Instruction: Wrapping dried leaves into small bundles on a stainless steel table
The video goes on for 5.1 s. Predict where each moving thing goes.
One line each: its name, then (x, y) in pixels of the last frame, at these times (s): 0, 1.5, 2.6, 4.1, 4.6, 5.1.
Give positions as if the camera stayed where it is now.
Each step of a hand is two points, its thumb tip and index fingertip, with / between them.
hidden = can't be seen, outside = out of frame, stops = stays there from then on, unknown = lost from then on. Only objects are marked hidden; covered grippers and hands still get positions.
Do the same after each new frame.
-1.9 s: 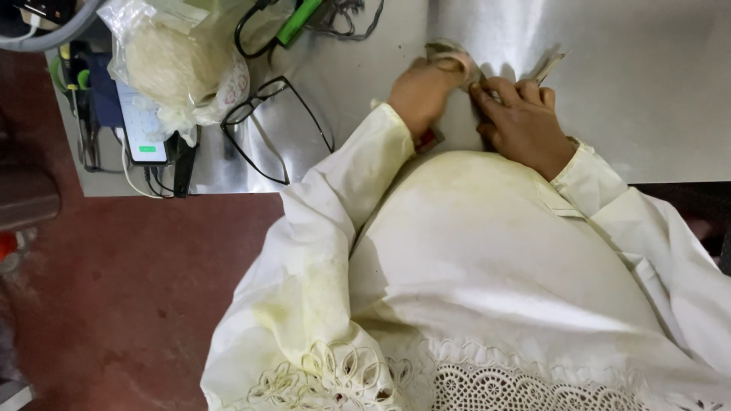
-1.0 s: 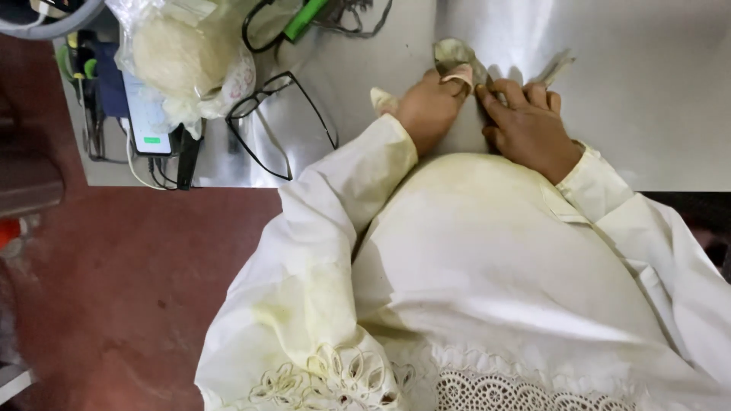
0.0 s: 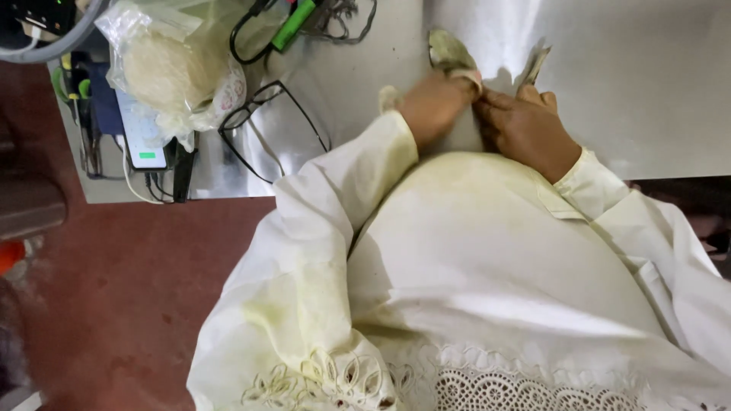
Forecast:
red and pink cloth: (466, 79) (452, 74) (457, 79) (450, 48) (478, 73) (424, 118)
yellow-green dried leaf: (452, 55) (467, 72) (467, 73) (470, 70) (473, 52) (465, 66)
left hand: (454, 94)/(470, 92) (449, 91)/(461, 85) (445, 99)/(462, 88) (439, 77)/(451, 70) (467, 95)/(475, 97) (440, 94)/(446, 87)
right hand: (494, 124)/(474, 107) (486, 105)/(478, 86) (492, 104)/(481, 87) (474, 152)/(465, 119) (487, 148)/(473, 128) (478, 127)/(474, 89)

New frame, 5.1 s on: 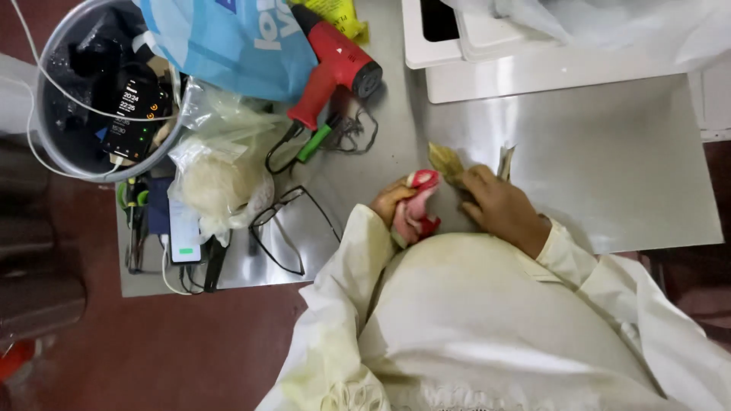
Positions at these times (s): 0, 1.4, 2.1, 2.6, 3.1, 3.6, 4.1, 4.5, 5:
red and pink cloth: (418, 205) (412, 205) (420, 203) (450, 175) (452, 176) (448, 174) (477, 197) (461, 187) (463, 182)
grey-brown dried leaf: (505, 163) (505, 163) (483, 165) (463, 171) (468, 173) (474, 175) (468, 174) (462, 172) (460, 166)
left hand: (429, 186)/(434, 180) (409, 197)/(424, 177) (421, 190)/(422, 174) (448, 194)/(463, 179) (451, 193)/(463, 183) (449, 192)/(460, 183) (475, 212)/(487, 211) (464, 192)/(467, 201) (455, 196)/(466, 177)
right hand: (466, 210)/(457, 180) (460, 115)/(510, 136) (493, 173)/(501, 170) (475, 179)/(483, 172) (487, 177)/(469, 174) (497, 180)/(487, 173) (475, 191)/(480, 181) (470, 201)/(478, 179) (475, 194)/(480, 177)

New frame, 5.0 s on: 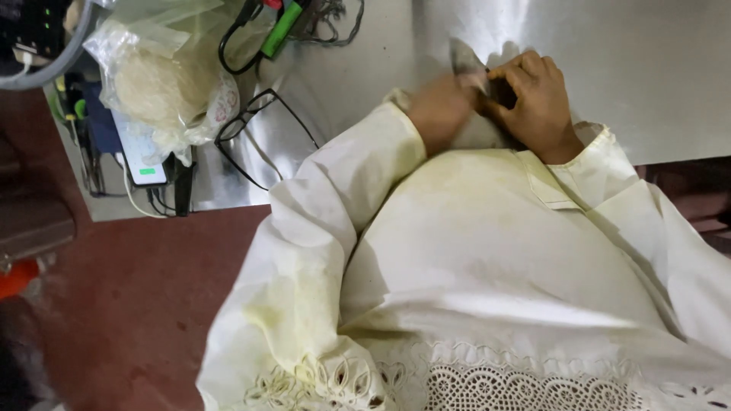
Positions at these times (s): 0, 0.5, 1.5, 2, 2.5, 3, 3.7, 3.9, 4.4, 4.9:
red and pink cloth: (469, 83) (422, 93) (462, 81) (453, 62) (459, 47) (465, 58) (387, 108) (415, 94) (449, 70) (462, 99)
grey-brown dried leaf: (468, 62) (473, 68) (464, 61) (467, 61) (476, 66) (473, 59) (471, 62) (471, 75) (475, 85) (463, 75)
left hand: (459, 102)/(473, 76) (424, 76)/(439, 61) (464, 108)/(476, 100) (450, 92)/(469, 78) (456, 73)/(466, 67) (459, 77)/(472, 71) (373, 113)/(387, 109) (420, 108)/(432, 87) (457, 94)/(467, 78) (459, 113)/(467, 102)
right hand: (484, 98)/(492, 75) (465, 108)/(470, 98) (469, 140)/(471, 107) (477, 136)/(467, 98) (482, 136)/(466, 90) (481, 133)/(469, 93) (490, 90)/(490, 80) (487, 85)/(492, 84) (490, 99)/(502, 85) (485, 100)/(493, 84)

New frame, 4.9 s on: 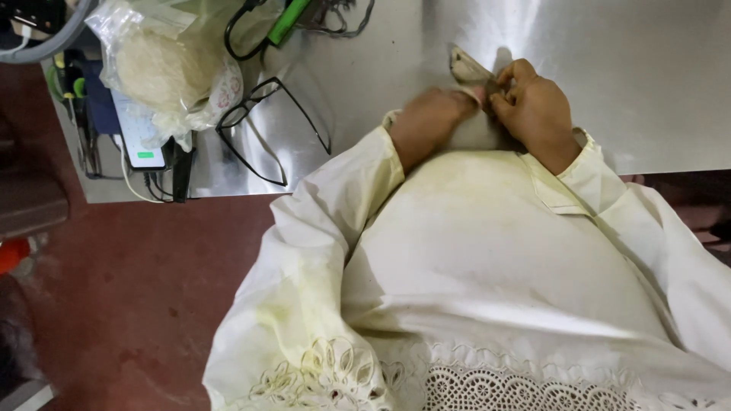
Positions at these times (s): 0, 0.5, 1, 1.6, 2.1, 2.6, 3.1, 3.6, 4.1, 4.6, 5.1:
red and pink cloth: (471, 96) (451, 73) (455, 69) (469, 58) (465, 28) (459, 72) (463, 44) (486, 70) (460, 37) (483, 72) (471, 110)
grey-brown dried leaf: (473, 72) (479, 84) (478, 75) (486, 74) (486, 76) (480, 74) (483, 64) (474, 52) (483, 65) (476, 50) (478, 54)
left hand: (467, 110)/(476, 100) (454, 92)/(468, 76) (447, 94)/(467, 68) (469, 86)/(480, 81) (443, 63)/(472, 40) (455, 98)/(469, 84) (456, 69)/(474, 58) (477, 82)/(487, 75) (455, 66)/(477, 54) (471, 90)/(494, 85) (471, 103)/(478, 103)
right hand: (493, 99)/(503, 83) (484, 61)/(492, 65) (487, 69)/(485, 63) (491, 114)/(476, 93) (482, 126)/(475, 89) (488, 112)/(480, 87) (492, 127)/(476, 94) (493, 132)/(479, 102) (494, 129)/(478, 92) (496, 131)/(478, 96) (490, 112)/(486, 90)

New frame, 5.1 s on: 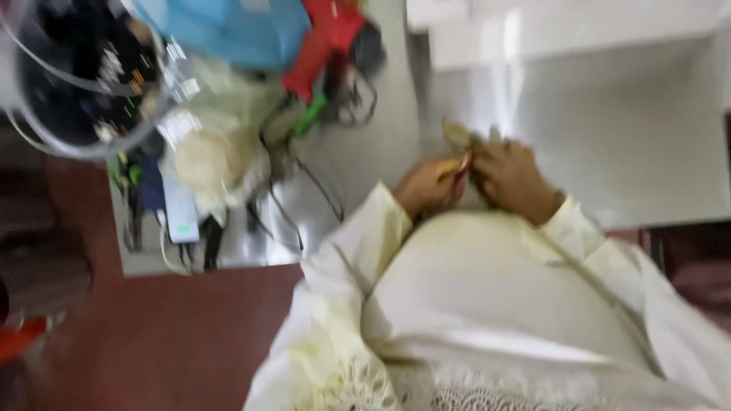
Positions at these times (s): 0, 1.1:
red and pink cloth: (460, 177) (439, 181)
grey-brown dried leaf: (459, 135) outside
left hand: (459, 172)/(466, 172) (443, 167)/(452, 158)
right hand: (476, 178)/(470, 161) outside

